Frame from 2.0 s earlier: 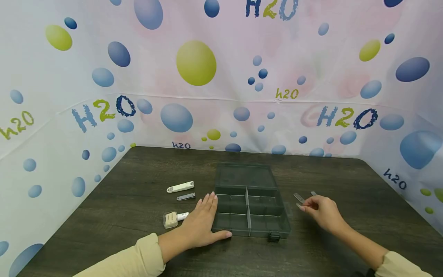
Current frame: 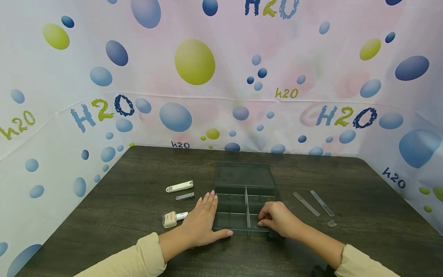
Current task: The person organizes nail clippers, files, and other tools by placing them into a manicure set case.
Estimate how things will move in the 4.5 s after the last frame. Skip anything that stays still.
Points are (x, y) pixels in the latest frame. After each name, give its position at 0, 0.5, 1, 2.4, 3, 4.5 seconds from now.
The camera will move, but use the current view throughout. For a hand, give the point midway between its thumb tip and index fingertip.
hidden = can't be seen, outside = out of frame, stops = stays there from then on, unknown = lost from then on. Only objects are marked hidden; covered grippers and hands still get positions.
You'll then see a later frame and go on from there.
small clear plastic cap: (332, 224) (332, 224) hidden (331, 224) (325, 225) (278, 214)
right hand: (258, 225) (274, 208) (311, 211) (334, 227) (328, 229) (281, 218)

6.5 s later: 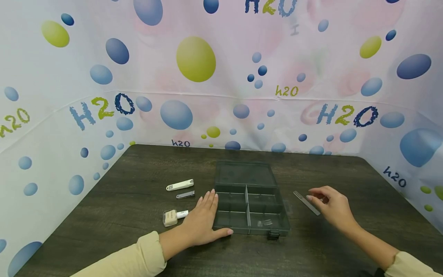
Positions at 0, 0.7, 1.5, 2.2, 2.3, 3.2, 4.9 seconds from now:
clear glass nail file: (307, 203) (307, 203) (307, 203) (307, 202) (307, 202) (296, 191) (260, 196)
right hand: (309, 197) (314, 210) (317, 213) (318, 211) (318, 211) (307, 201) (271, 198)

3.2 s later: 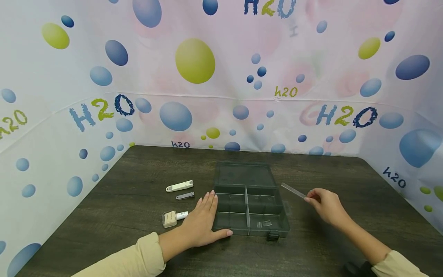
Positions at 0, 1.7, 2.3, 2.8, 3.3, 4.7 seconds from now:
clear glass nail file: (296, 192) (260, 196) stops
right hand: (307, 201) (271, 199) (270, 202) (276, 193) (297, 192) (330, 209)

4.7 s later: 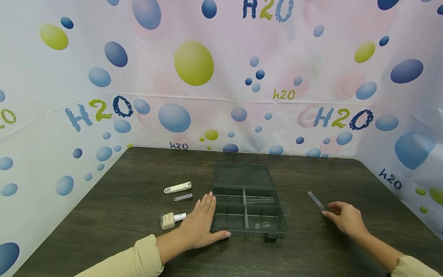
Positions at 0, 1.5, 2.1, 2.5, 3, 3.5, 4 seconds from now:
clear glass nail file: (319, 204) hidden (315, 202) (313, 196) (303, 189) (287, 191) (269, 195)

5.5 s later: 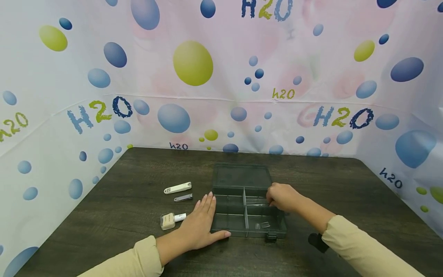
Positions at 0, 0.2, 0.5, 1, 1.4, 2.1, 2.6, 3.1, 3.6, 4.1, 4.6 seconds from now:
right hand: (271, 206) (270, 207) (267, 197) (275, 196) (277, 212) (275, 215) (275, 215) unknown

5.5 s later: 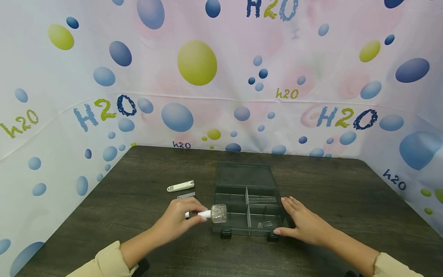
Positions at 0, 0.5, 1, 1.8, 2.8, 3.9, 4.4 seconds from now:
clear nail polish bottle with white cap: (216, 214) (231, 211) (238, 213) (238, 215) (239, 224) stops
left hand: (207, 218) (221, 214) (229, 216) (227, 218) (223, 214) (187, 220) (176, 226)

